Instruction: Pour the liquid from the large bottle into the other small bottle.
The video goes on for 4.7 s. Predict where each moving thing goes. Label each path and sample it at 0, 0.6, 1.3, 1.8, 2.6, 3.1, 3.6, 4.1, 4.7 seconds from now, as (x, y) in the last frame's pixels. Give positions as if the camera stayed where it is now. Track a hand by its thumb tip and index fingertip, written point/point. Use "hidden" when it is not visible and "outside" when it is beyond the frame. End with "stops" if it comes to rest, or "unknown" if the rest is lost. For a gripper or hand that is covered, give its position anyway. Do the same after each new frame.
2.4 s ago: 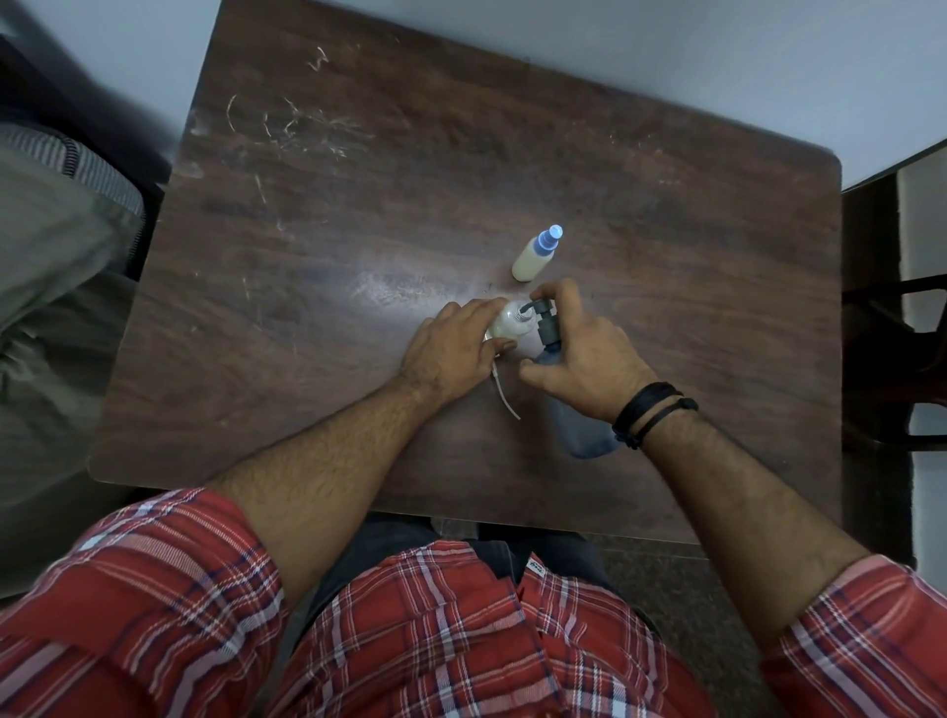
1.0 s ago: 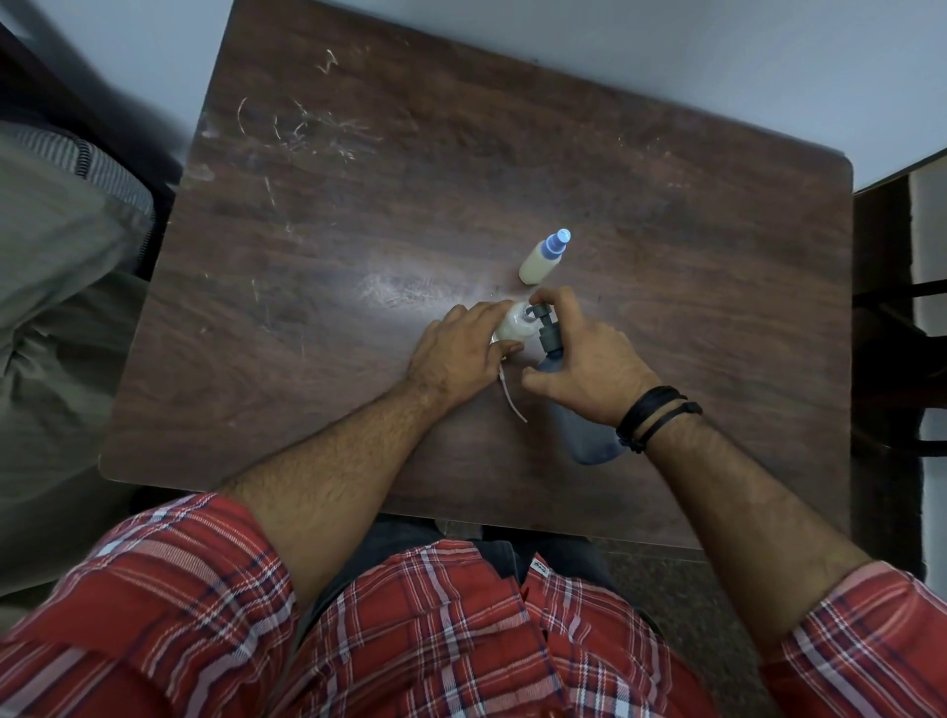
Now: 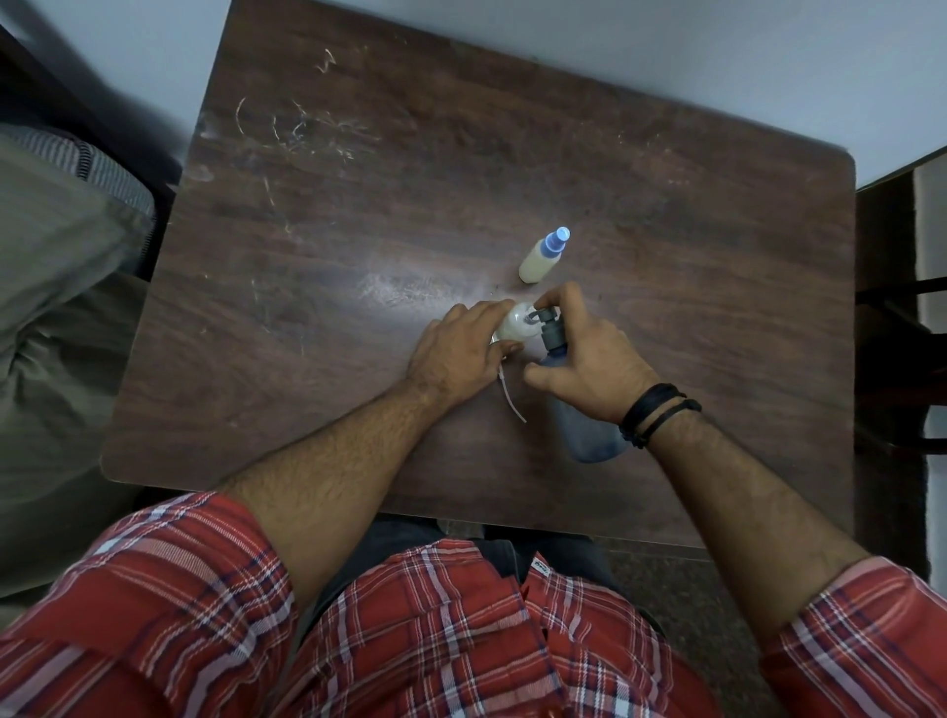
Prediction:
right hand: (525, 362)/(542, 310) (525, 366)/(540, 310) (529, 363)/(541, 307) (527, 361)/(535, 294) (526, 361)/(541, 308) (528, 358)/(536, 288) (529, 359)/(538, 294) (530, 359)/(541, 300) (532, 363)/(541, 302)

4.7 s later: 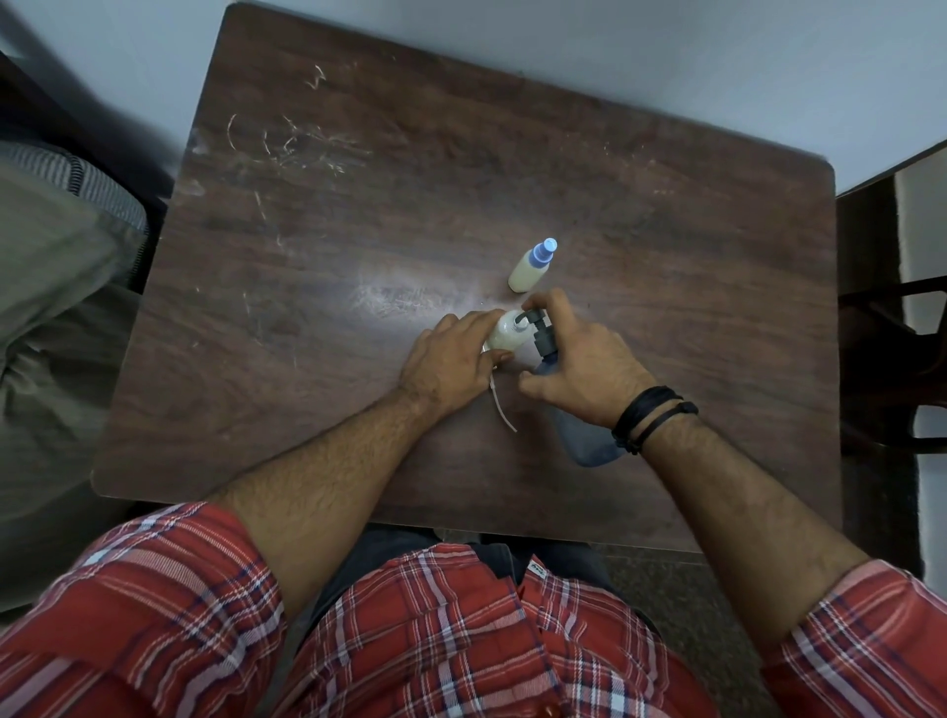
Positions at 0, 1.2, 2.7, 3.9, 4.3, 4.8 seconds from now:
right hand: (521, 370)/(529, 310) (523, 371)/(534, 312) (523, 375)/(530, 305) (527, 372)/(533, 308) (526, 374)/(532, 296) (537, 376)/(556, 288)

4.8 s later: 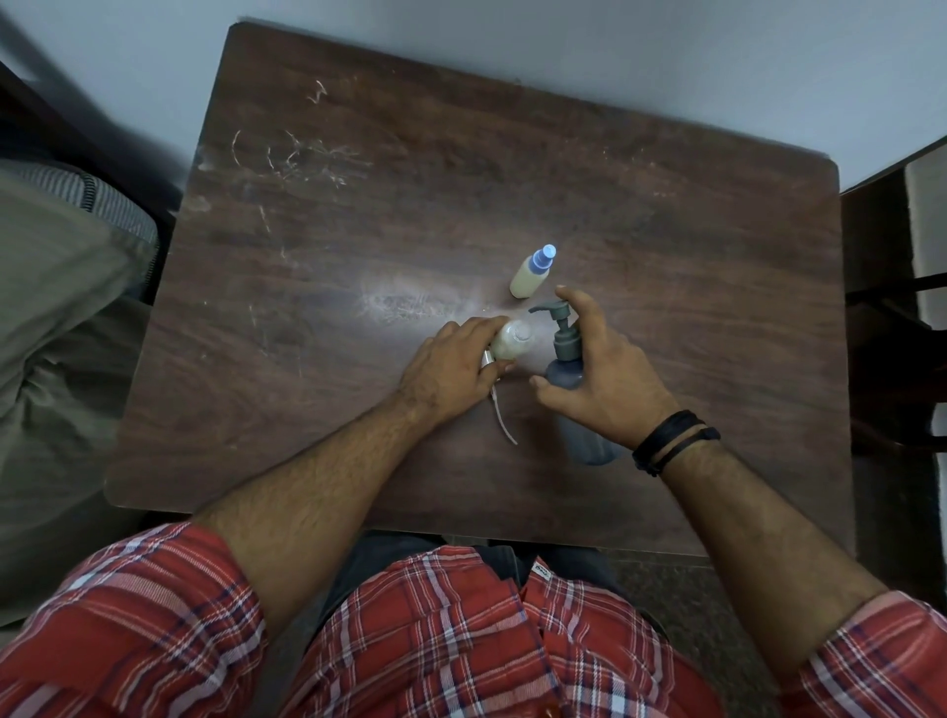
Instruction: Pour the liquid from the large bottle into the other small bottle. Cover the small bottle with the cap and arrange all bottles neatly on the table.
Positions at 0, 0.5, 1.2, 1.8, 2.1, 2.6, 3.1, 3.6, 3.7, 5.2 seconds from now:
large blue pump bottle: (580, 400) (589, 342) (612, 283) (617, 295) stops
white spray cap with tube: (490, 366) (490, 366) (490, 366) (484, 369) (489, 307) (607, 297) (611, 304) (603, 322) (596, 326) (571, 330)
left hand: (510, 363)/(504, 318) (511, 365)/(507, 322) (500, 372)/(456, 353) (481, 373)/(460, 361) (470, 302)/(451, 290) (523, 287)/(518, 255) (533, 303)/(524, 276) (532, 326)/(530, 295) (531, 330)/(528, 301) (531, 343)/(515, 321)
right hand: (537, 380)/(555, 292) (554, 331)/(587, 291) (580, 282)/(624, 237) (609, 345)/(674, 292) (544, 412)/(573, 360) (506, 359)/(528, 304) (502, 357)/(514, 313) (503, 356)/(515, 312) (504, 357)/(514, 315) (514, 359)/(513, 319)

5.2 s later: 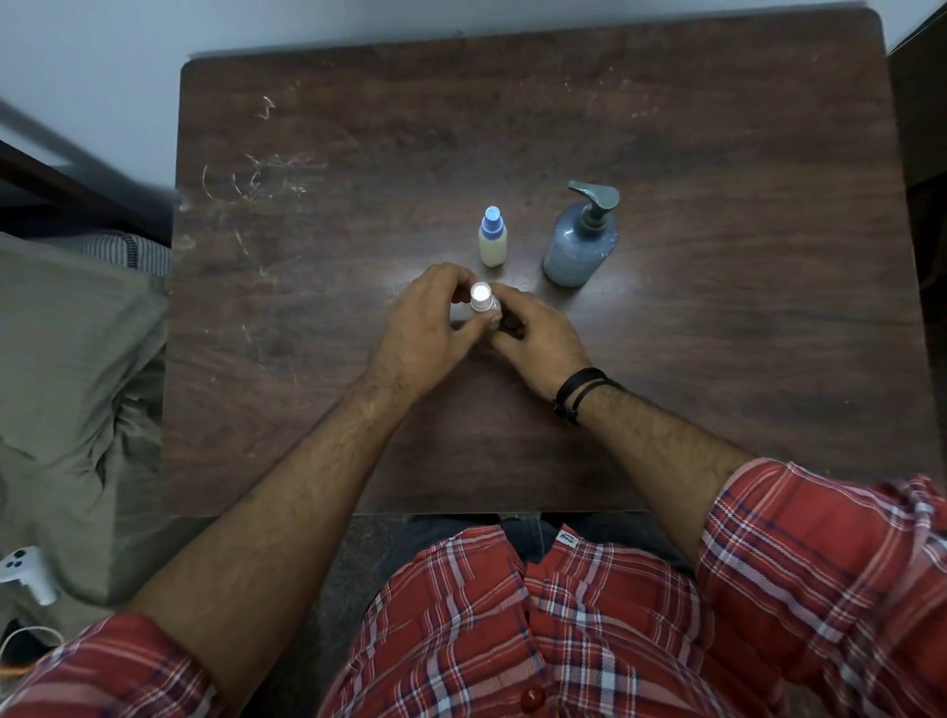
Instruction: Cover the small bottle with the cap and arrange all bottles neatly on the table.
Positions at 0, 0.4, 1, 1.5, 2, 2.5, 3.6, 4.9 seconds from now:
large blue pump bottle: (580, 243) (580, 243) (580, 243) (580, 243) (580, 243) (580, 243) (581, 242) (604, 97)
small clear bottle: (484, 312) (483, 313) (483, 311) (485, 312) (486, 313) (484, 311) (428, 249) (418, 130)
white spray cap with tube: (481, 296) (481, 297) (480, 296) (481, 297) (482, 298) (482, 297) (420, 227) (407, 94)
left hand: (491, 313)/(471, 293) (497, 311)/(480, 289) (491, 311)/(468, 289) (497, 312)/(478, 292) (496, 315)/(465, 299) (482, 311)/(471, 296) (442, 261)/(424, 233) (428, 142)/(404, 115)
right hand: (482, 332)/(479, 290) (483, 328)/(481, 286) (481, 329)/(480, 287) (485, 327)/(480, 286) (484, 328)/(479, 289) (474, 329)/(474, 291) (550, 282)/(618, 222) (569, 146)/(624, 89)

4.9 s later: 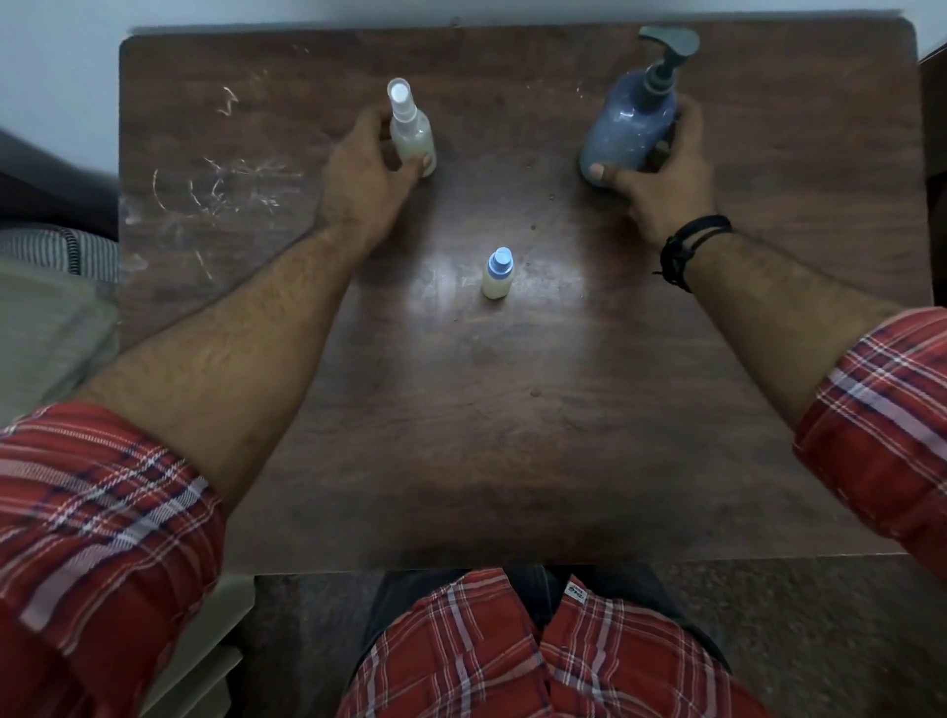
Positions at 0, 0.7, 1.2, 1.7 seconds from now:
small bottle with blue cap: (497, 274) (499, 277) (518, 164) (508, 122)
left hand: (426, 160)/(397, 124) (430, 197)/(391, 148) (435, 244)/(404, 210) (433, 244)/(403, 208)
right hand: (588, 172)/(652, 107) (486, 311)/(508, 262) (504, 188)/(517, 169) (490, 148)/(510, 126)

